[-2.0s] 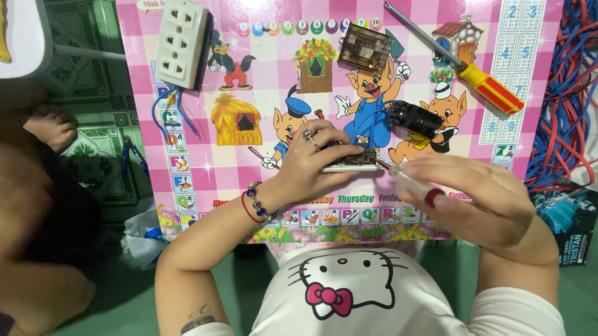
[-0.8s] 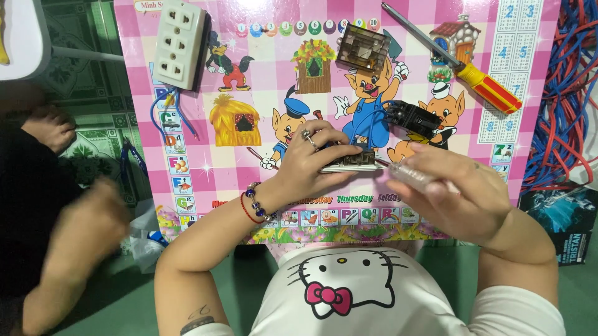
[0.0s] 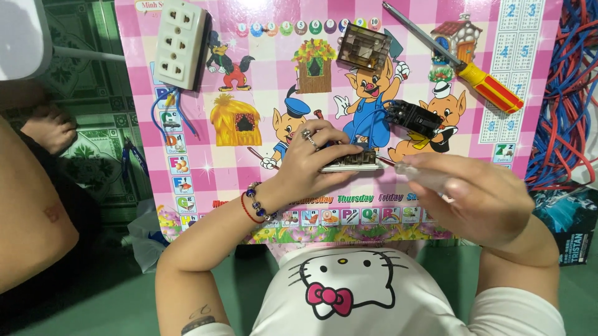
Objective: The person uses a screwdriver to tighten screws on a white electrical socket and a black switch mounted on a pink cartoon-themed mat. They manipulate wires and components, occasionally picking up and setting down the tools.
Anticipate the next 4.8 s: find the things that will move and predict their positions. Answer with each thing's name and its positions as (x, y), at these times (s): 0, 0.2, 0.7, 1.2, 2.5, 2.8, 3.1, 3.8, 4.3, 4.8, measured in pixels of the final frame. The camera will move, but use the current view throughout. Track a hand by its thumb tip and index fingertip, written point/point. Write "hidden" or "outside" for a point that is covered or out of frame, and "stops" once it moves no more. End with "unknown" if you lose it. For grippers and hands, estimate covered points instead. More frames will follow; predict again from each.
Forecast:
clear-handled tester screwdriver: (419, 175) (419, 177) (406, 188) (419, 172) (406, 180) (416, 166) (423, 86) (413, 64) (424, 76) (414, 71)
white socket plate with blue wires: (348, 160) (348, 160) (348, 161) (349, 161) (349, 160) (348, 161) (350, 148) (329, 130) (326, 137) (317, 139)
left hand: (357, 172)/(357, 149) (357, 172)/(357, 149) (357, 171)/(357, 148) (357, 170)/(356, 149) (358, 170)/(357, 148) (357, 171)/(356, 149) (349, 156)/(355, 145) (346, 139)/(323, 139) (332, 168)/(330, 154) (248, 281)/(233, 283)
right hand: (415, 184)/(439, 182) (419, 187)/(455, 185) (397, 203)/(404, 175) (394, 174)/(461, 176) (402, 195)/(415, 170) (412, 178)/(404, 170) (444, 93)/(478, 105) (416, 74)/(436, 94) (452, 74)/(457, 81) (457, 51)/(456, 56)

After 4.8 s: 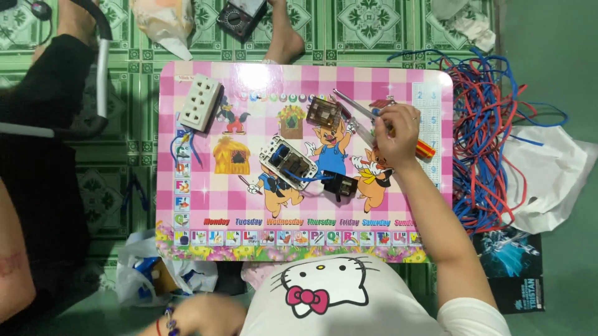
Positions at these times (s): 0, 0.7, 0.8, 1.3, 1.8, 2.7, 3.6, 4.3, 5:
yellow and red screwdriver: (391, 129) (389, 127) (391, 130) (406, 114) (439, 93) (430, 85) (424, 175) (403, 169) (364, 168)
black switch block: (339, 185) (339, 185) (339, 185) (341, 188) (350, 165) (351, 181) (354, 183) (360, 180) (364, 177)
left hand: (225, 291)/(211, 292) (51, 141)/(60, 128) (42, 147)/(63, 132) (67, 168)/(77, 151) (115, 197)/(104, 173) (341, 187)/(339, 170) (335, 191)/(329, 164) (331, 188)/(330, 164) (329, 187)/(334, 161)
right hand: (379, 117)/(380, 121) (382, 119)/(387, 117) (381, 129)/(395, 114) (405, 119)/(413, 110) (424, 110)/(447, 97) (426, 110)/(440, 98) (470, 165)/(443, 166) (431, 168)/(419, 160) (371, 160)/(381, 152)

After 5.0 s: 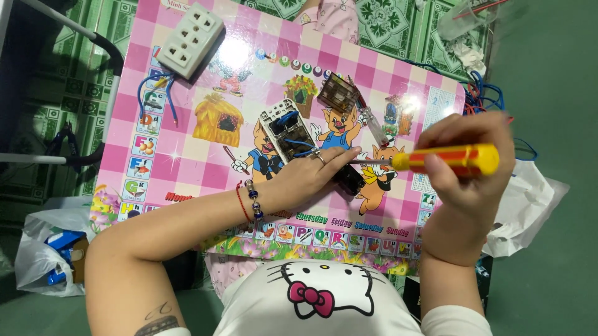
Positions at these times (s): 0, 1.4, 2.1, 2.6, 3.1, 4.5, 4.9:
yellow and red screwdriver: (407, 161) (399, 165) (398, 170) (398, 171) (396, 169) (400, 164) (401, 163)
left hand: (335, 179)/(354, 150) (340, 228)/(354, 197) (340, 228)/(363, 197) (340, 209)/(355, 196) (336, 201)/(354, 183) (341, 223)/(355, 183) (345, 216)/(356, 183)
right hand: (429, 152)/(444, 144) (415, 180)/(445, 150) (426, 174)/(444, 171) (419, 200)/(441, 171) (425, 167)/(442, 167) (408, 196)/(424, 175) (419, 173)/(425, 172)

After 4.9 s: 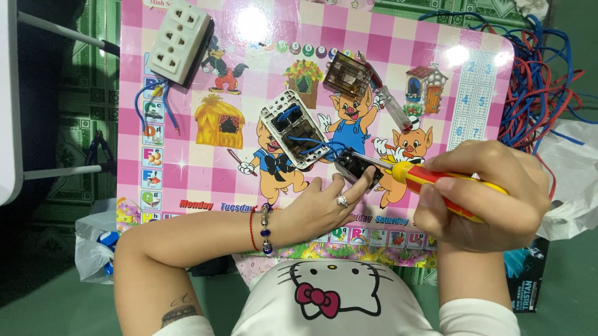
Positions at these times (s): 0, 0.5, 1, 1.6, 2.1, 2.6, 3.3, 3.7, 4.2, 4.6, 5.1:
yellow and red screwdriver: (406, 173) (410, 161) (406, 172) (410, 176) (413, 192) (420, 181) (421, 185) (414, 181) (408, 181) (411, 183) (411, 185)
black switch block: (358, 168) (357, 169) (357, 169) (356, 169) (359, 179) (360, 184) (355, 181) stops
left hand: (361, 213)/(370, 177) (358, 217)/(372, 182) (357, 215)/(372, 182) (356, 217)/(371, 182) (350, 236)/(367, 196) (358, 191)/(360, 183) (345, 152)/(327, 155) (339, 151)/(327, 155) stops
right hand: (427, 186)/(437, 183) (448, 172)/(474, 160) (430, 204)/(456, 183) (445, 219)/(477, 208) (430, 210)/(454, 211) (452, 211)/(493, 204) (435, 199)/(476, 192) (435, 198)/(475, 188) (419, 211)/(456, 191) (433, 208)/(474, 207) (429, 208)/(470, 188)

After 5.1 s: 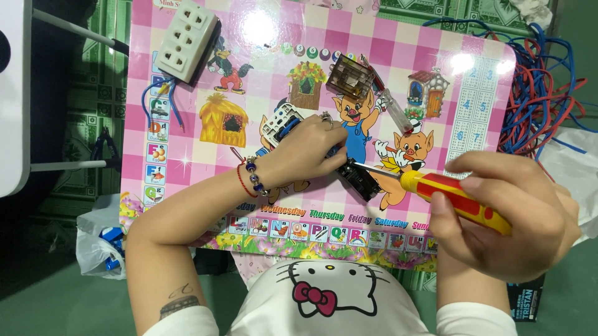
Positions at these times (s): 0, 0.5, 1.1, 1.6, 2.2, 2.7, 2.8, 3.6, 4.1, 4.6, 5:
yellow and red screwdriver: (414, 182) (425, 179) (419, 184) (413, 189) (413, 185) (419, 183) (423, 183) (455, 194) (408, 178) (405, 168) (410, 175)
left hand: (344, 147)/(332, 150) (344, 146)/(335, 147) (342, 146)/(335, 148) (343, 145)/(335, 147) (342, 147)/(335, 147) (343, 147)/(335, 148) (343, 146)/(336, 146) (344, 137)/(340, 135) (344, 139)/(347, 134) (343, 154)/(335, 151) (344, 153)/(334, 149)
right hand: (431, 205)/(473, 185) (449, 188)/(482, 195) (443, 211)/(489, 199) (427, 218)/(466, 204) (426, 211)/(476, 200) (434, 211)/(488, 193) (438, 213)/(503, 193) (489, 231)/(519, 184) (426, 206)/(469, 184) (433, 194)/(455, 179) (432, 193)/(456, 173)

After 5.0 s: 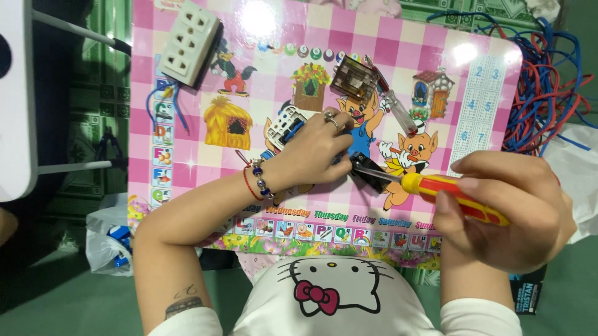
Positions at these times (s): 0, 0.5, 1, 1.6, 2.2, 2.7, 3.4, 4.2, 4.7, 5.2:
yellow and red screwdriver: (415, 184) (415, 179) (428, 157) (418, 147) (421, 179) (462, 132) (419, 140) (391, 138) (423, 174) (411, 163)
white socket plate with blue wires: (294, 133) (295, 133) (286, 133) (291, 121) (290, 118) (309, 113) (294, 119) (299, 119) stops
black switch block: (370, 174) (370, 174) (370, 174) (370, 174) (370, 174) (370, 174) (370, 174) (366, 142) (365, 108) (373, 119)
left hand: (348, 156)/(339, 152) (351, 152)/(346, 145) (341, 139)/(337, 136) (345, 131)/(339, 133) (347, 130)/(337, 132) (363, 123)/(353, 123) (354, 127)/(346, 127) (356, 128)/(350, 129) (358, 129)/(349, 131) (357, 129)/(353, 127)
right hand: (437, 202)/(461, 184) (435, 213)/(467, 192) (465, 164)/(503, 144) (446, 187)/(508, 163) (490, 260)/(501, 184) (477, 191)/(564, 169) (468, 161)/(465, 152) (389, 155)/(391, 146) (502, 238)/(458, 215) (415, 161)/(420, 158)

